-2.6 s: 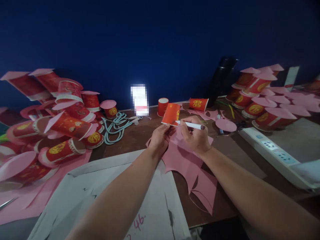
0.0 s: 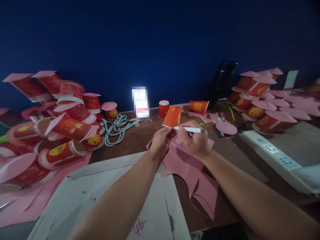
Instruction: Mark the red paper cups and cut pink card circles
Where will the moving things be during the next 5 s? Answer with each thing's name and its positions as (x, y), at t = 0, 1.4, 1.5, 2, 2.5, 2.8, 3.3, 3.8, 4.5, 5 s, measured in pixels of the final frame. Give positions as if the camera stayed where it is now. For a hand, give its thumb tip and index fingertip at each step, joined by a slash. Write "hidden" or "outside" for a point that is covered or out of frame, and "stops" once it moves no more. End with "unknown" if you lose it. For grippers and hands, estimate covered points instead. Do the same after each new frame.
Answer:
left hand: (172, 127)/(173, 128) (174, 127)/(176, 128) (174, 127)/(175, 128) (174, 127)/(176, 128) (174, 128)/(175, 129) (174, 127)/(175, 129) (176, 128)/(177, 131) stops

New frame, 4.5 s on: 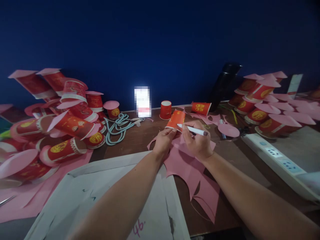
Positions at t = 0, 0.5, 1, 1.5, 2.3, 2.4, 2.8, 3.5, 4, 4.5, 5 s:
red paper cup: (176, 119) (176, 119) (176, 119) (173, 118) (175, 116) (175, 117) (169, 115) (172, 115) stops
white marker pen: (193, 129) (194, 129) (193, 130) (194, 130) (187, 129) (186, 129) (191, 130) stops
left hand: (178, 128)/(181, 131) (179, 129)/(181, 132) (180, 129)/(183, 132) (176, 126)/(178, 130) (168, 124)/(173, 124) (166, 123)/(170, 125) (165, 124)/(164, 124) (168, 124)/(168, 124) stops
right hand: (184, 127)/(184, 126) (185, 126)/(185, 126) (185, 127)/(184, 127) (186, 128)/(183, 120) (183, 130)/(178, 123) (182, 130)/(177, 124) (185, 129)/(182, 119) (184, 127)/(182, 123) (184, 128)/(181, 126) stops

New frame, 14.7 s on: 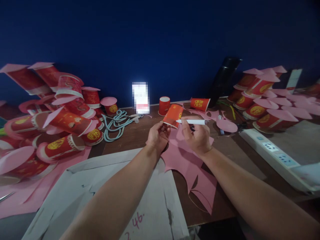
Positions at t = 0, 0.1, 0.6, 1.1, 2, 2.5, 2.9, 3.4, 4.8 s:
red paper cup: (173, 115) (173, 115) (172, 115) (170, 114) (172, 109) (169, 110) (171, 109) (171, 109) (172, 112)
white marker pen: (192, 121) (192, 121) (192, 122) (195, 122) (184, 127) (190, 126) (189, 125) (188, 124) (186, 122)
left hand: (163, 122)/(163, 123) (163, 122)/(163, 122) (162, 122)/(162, 122) (162, 121)/(161, 122) (168, 119)/(169, 119) (167, 120)/(168, 119) (170, 120)/(169, 120) (170, 120)/(171, 120) (174, 120)/(175, 122)
right hand: (184, 122)/(182, 120) (184, 122)/(182, 120) (184, 122)/(182, 120) (188, 121)/(186, 114) (181, 126)/(177, 121) (182, 126)/(180, 120) (181, 124)/(179, 120) (181, 123)/(179, 120) (179, 121)/(176, 119)

